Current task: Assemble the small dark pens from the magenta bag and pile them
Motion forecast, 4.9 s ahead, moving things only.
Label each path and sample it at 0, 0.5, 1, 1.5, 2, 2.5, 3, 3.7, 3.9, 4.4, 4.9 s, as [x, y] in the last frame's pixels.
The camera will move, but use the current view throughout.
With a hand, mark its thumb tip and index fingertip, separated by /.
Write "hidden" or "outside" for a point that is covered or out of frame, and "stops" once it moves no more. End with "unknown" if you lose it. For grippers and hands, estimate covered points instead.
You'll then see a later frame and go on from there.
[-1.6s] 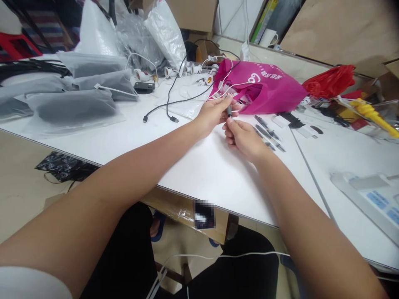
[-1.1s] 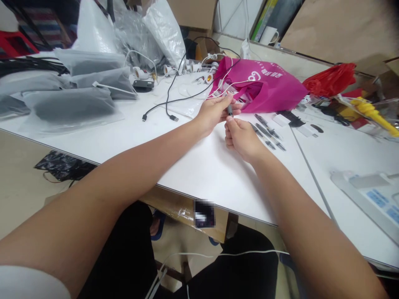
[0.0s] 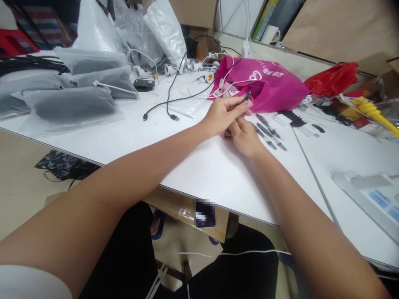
dark gel pen: [239, 114] [239, 113] [238, 113] [230, 110] [207, 120] [206, 124] [208, 124] [230, 134] [230, 131] [230, 125] [230, 128]
bunch of dark pens: [269, 135] [269, 135] [269, 135] [269, 135] [269, 135] [256, 127] [257, 124] [258, 115] [260, 117] [244, 110] [241, 109]
left hand: [255, 95]/[253, 103] [257, 97]/[251, 105] [252, 100]/[250, 105] [232, 90]/[235, 100] [211, 81]/[212, 98] [214, 89]/[212, 103] [218, 97]/[217, 104] [253, 128]/[248, 127] [257, 129]/[251, 129] [245, 111]/[243, 116] [248, 113]/[247, 117]
right hand: [223, 112]/[225, 129] [222, 113]/[225, 127] [221, 114]/[226, 127] [221, 114]/[224, 127] [250, 126]/[255, 119] [256, 133]/[253, 131] unknown

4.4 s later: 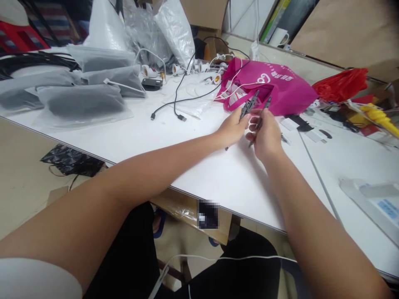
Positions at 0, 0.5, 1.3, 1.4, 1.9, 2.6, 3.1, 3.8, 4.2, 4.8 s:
bunch of dark pens: [256, 114] [253, 113] [256, 106] [256, 107] [249, 116] [247, 120] [248, 123] [248, 123] [249, 123] [254, 121]
left hand: [253, 114]/[250, 118] [256, 116]/[254, 120] [260, 109]/[260, 110] [260, 111]/[260, 112] [265, 106]/[261, 116] [276, 108]/[260, 129] [289, 117]/[260, 124] [276, 114]/[263, 128] [273, 113]/[263, 126] [273, 107]/[262, 120]
right hand: [260, 103]/[250, 113] [252, 106]/[242, 111] [225, 127]/[235, 129] [226, 127]/[235, 132] [226, 131]/[230, 131] [225, 132]/[223, 137] [221, 130]/[221, 134] [223, 129]/[227, 135] [224, 127]/[226, 136] [228, 123]/[234, 131]

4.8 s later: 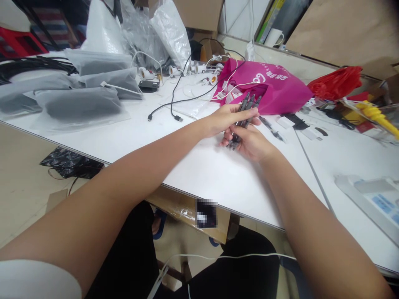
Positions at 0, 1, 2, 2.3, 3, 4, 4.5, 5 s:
dark gel pen: hidden [213, 113] [233, 108] [238, 113] [236, 114] [239, 114] [234, 115] [238, 114]
bunch of dark pens: [243, 120] [247, 119] hidden hidden hidden hidden [230, 125] [230, 125]
left hand: [266, 106]/[256, 119] [224, 85]/[221, 98] [243, 94]/[241, 103] [240, 90]/[242, 101] [245, 97]/[236, 108] [250, 101]/[241, 109] [215, 81]/[213, 89] [240, 95]/[232, 102]
right hand: [223, 123]/[230, 130] [240, 123]/[244, 127] [227, 109]/[228, 125] [236, 108]/[236, 124] [224, 118]/[233, 125] [231, 109]/[238, 124] [229, 115]/[232, 125] [233, 115]/[235, 122]

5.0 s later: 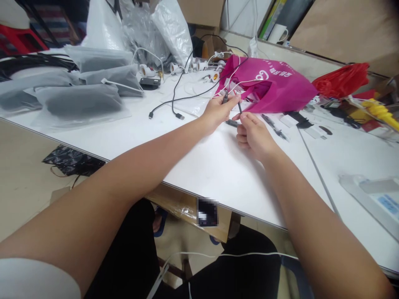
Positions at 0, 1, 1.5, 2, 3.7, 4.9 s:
right hand: [235, 113]/[237, 120] [232, 111]/[236, 121] [234, 109]/[237, 119] [237, 116]/[239, 123] [239, 122]/[238, 124] [245, 121]/[248, 120]

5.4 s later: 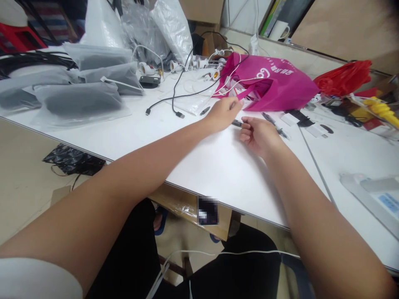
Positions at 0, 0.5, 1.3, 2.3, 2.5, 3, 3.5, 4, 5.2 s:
left hand: [241, 102]/[235, 112] [242, 123]/[244, 127] [236, 114]/[238, 116] [211, 119]/[209, 114] [208, 115]/[206, 111] [220, 108]/[217, 110] [217, 118]/[220, 121] [213, 116]/[220, 115] [223, 108]/[229, 111]
right hand: [244, 122]/[245, 117] [245, 116]/[245, 118] [250, 98]/[242, 116] [247, 104]/[242, 118] [248, 104]/[241, 118] [248, 102]/[240, 118] [246, 103]/[240, 119] [245, 103]/[239, 120] [245, 129]/[240, 126]

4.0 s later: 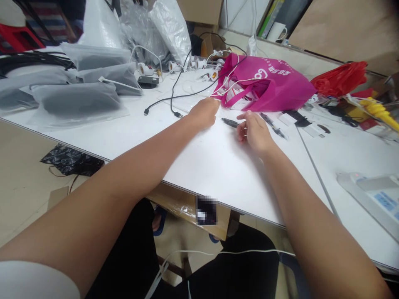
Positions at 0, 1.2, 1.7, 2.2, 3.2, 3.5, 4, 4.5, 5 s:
bunch of dark pens: [231, 123] [231, 123] [240, 125] [239, 125] hidden hidden hidden hidden hidden
dark pen with gray grip: hidden [235, 121] [242, 122] [243, 106] [238, 108] stops
left hand: [211, 117]/[218, 115] [221, 108]/[227, 111] [226, 113]/[231, 114] [239, 98]/[234, 114] [242, 89]/[241, 101] [245, 93]/[240, 106] [249, 95]/[239, 105] stops
right hand: [243, 104]/[237, 120] [243, 129]/[238, 126] [249, 132]/[247, 129] [240, 114]/[243, 121] [231, 109]/[233, 122] unknown

